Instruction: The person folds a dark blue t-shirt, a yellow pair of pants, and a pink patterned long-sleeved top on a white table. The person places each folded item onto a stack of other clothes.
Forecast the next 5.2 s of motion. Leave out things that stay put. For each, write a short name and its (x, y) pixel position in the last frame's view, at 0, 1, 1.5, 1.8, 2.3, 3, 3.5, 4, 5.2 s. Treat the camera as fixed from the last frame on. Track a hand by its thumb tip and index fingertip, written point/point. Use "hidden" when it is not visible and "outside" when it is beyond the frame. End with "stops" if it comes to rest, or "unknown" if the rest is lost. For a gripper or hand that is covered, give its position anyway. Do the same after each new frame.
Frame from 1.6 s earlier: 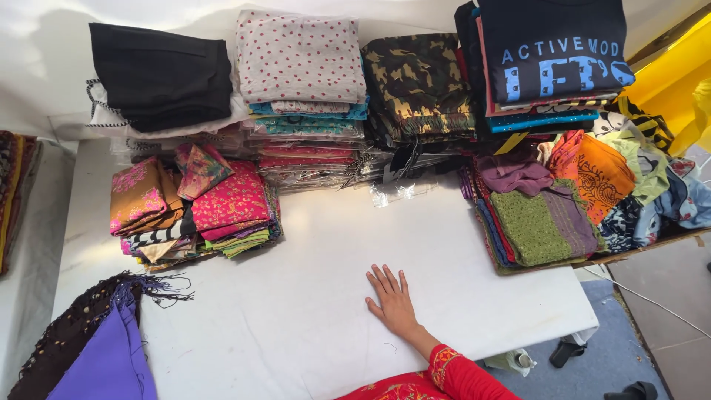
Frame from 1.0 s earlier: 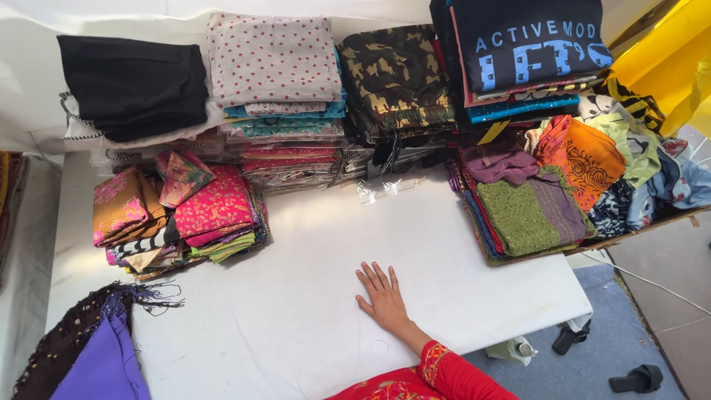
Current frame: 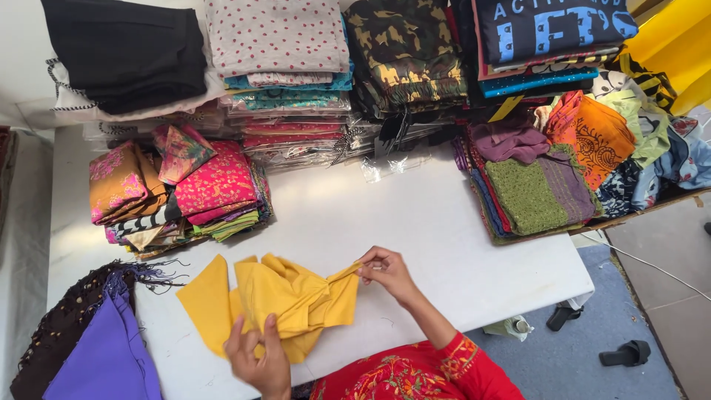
yellow pants: (276, 302) (400, 251) (347, 210) (352, 297) (356, 286) (365, 267) (364, 294) (374, 288) (362, 272)
left hand: (282, 324)/(266, 324) (303, 278)/(296, 274) (195, 323)/(190, 321) (265, 365)/(263, 362) (313, 298)/(310, 294) (308, 304)/(307, 289) (261, 366)/(262, 363) (346, 283)/(340, 278) (326, 303)/(322, 297)
right hand: (356, 276)/(357, 272) (485, 195)/(486, 190) (540, 181)/(542, 172) (469, 276)/(465, 268) (425, 239)/(417, 230) (425, 254)/(424, 246) (465, 284)/(462, 268) (403, 241)/(410, 234) (431, 271)/(418, 256)

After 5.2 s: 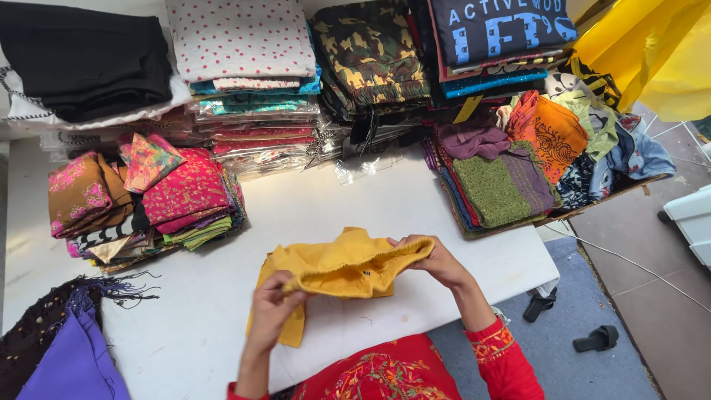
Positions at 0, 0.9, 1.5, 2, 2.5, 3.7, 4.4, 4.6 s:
yellow pants: (339, 270) (376, 225) (343, 235) (346, 252) (335, 225) (356, 267) stops
left hand: (303, 303)/(300, 296) (359, 316)/(357, 300) (273, 305)/(272, 298) (273, 350)/(264, 334) (224, 281)/(217, 277) (231, 358)/(239, 339) (328, 234)/(340, 214) (321, 238)/(321, 231)
right hand: (405, 265)/(392, 251) (429, 244)/(454, 228) (429, 220)/(428, 214) (419, 276)/(415, 251) (414, 215)/(420, 197) (437, 294)/(437, 271) (414, 257)/(414, 249) (426, 266)/(421, 240)

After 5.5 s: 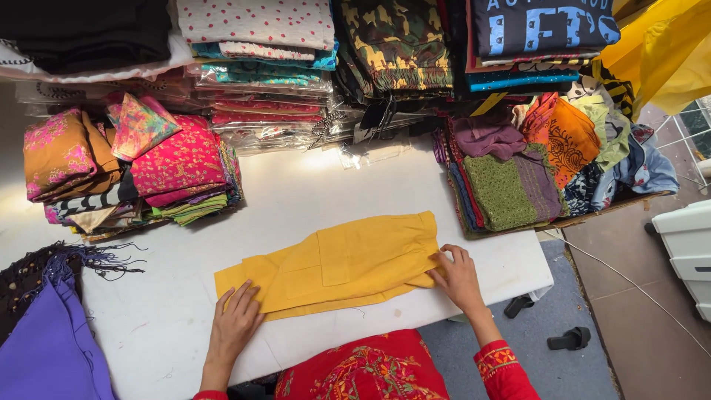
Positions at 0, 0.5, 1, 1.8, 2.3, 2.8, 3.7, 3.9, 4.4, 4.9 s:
yellow pants: (339, 267) (342, 267) (343, 268) (349, 274) (347, 274) (347, 274) (335, 235) (325, 252) (323, 251) (327, 260)
left hand: (261, 309)/(255, 310) (251, 285)/(254, 270) (233, 319)/(230, 302) (213, 316)/(212, 309) (262, 286)/(258, 276) (246, 274)/(235, 259) (214, 306)/(219, 299) (200, 337)/(209, 320) (221, 283)/(209, 289) (246, 291)/(216, 280)
right hand: (433, 271)/(435, 255) (449, 265)/(443, 255) (437, 294)/(443, 269) (460, 254)/(466, 243) (424, 238)/(422, 229) (426, 232)/(424, 211) (449, 239)/(438, 235) (440, 262)/(431, 253) (410, 228)/(426, 227) (383, 244)/(401, 217)

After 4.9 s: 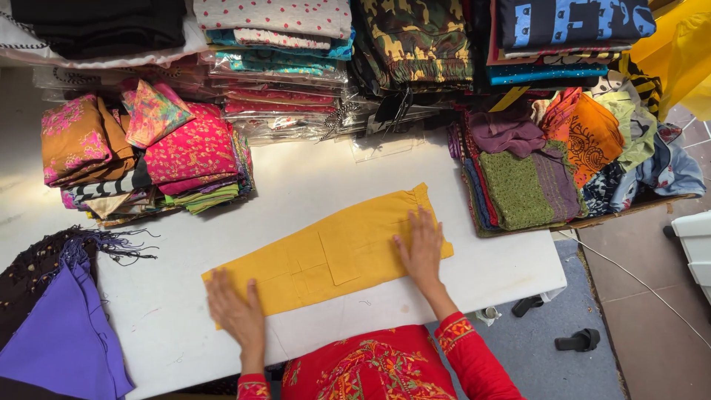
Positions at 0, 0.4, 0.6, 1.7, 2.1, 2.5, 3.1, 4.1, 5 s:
yellow pants: (337, 251) (337, 251) (337, 251) (355, 248) (355, 245) (337, 250) (338, 252) (342, 248) (346, 246)
left hand: (255, 281)/(225, 269) (315, 289)/(300, 261) (262, 286)/(235, 274) (300, 283)/(273, 263) (293, 281)/(280, 270) (225, 294)/(213, 293) (255, 301)/(239, 293) (220, 288)/(208, 293) (261, 291)/(236, 279)
right hand: (394, 237)/(413, 211) (337, 265)/(346, 230) (338, 263)/(348, 228) (333, 279)/(335, 244) (331, 270)/(331, 251) (330, 278)/(330, 252) (331, 284)/(329, 253) (296, 303)/(291, 267) (284, 322)/(270, 304)

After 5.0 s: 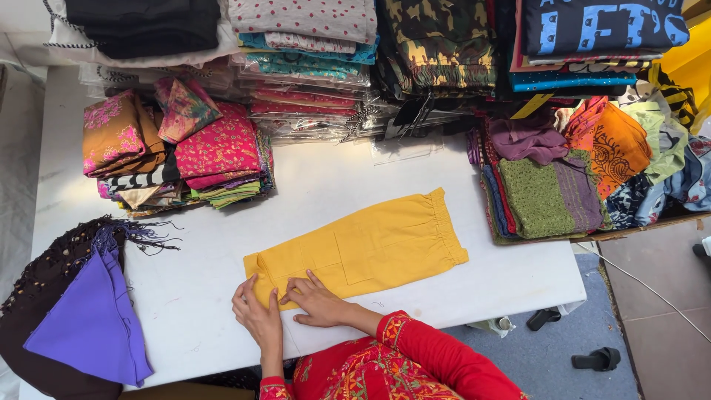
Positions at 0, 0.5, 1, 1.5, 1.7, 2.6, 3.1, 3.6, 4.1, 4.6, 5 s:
yellow pants: (358, 249) (373, 245) (392, 240) (385, 244) (385, 244) (385, 244) (384, 247) (377, 247) (368, 244) (378, 247) (375, 247)
left hand: (273, 290)/(249, 276) (309, 286)/(300, 270) (346, 275)/(338, 248) (319, 280)/(303, 256) (328, 273)/(317, 251) (323, 271)/(304, 251) (313, 269)/(294, 262) (307, 258)/(289, 255) (378, 234)/(367, 221) (379, 270)/(364, 240) (346, 251)/(332, 232)
right hand: (294, 322)/(282, 303) (295, 280)/(300, 267) (368, 251)/(371, 237) (338, 268)/(339, 240) (338, 267)/(344, 238) (351, 260)/(361, 230) (363, 254)/(361, 231) (336, 266)/(343, 236) (400, 217)/(377, 221) (390, 237)/(406, 210) (382, 241)/(391, 215)

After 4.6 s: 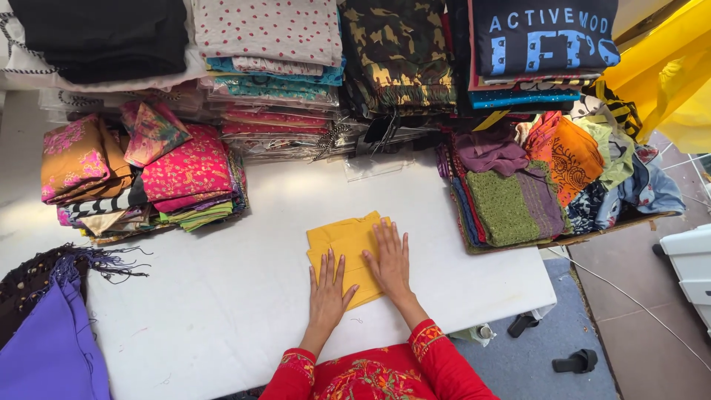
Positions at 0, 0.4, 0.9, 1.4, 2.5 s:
yellow pants: (355, 260) (352, 260) (355, 258) (356, 258) (345, 243)
left hand: (357, 284)/(341, 254) (324, 266)/(309, 248) (353, 274)/(340, 247) (321, 247)/(304, 236) (318, 263)/(310, 259)
right hand: (367, 249)/(381, 223) (359, 254)/(367, 228) (359, 251)/(365, 225) (374, 245)/(392, 225) (359, 233)/(363, 214)

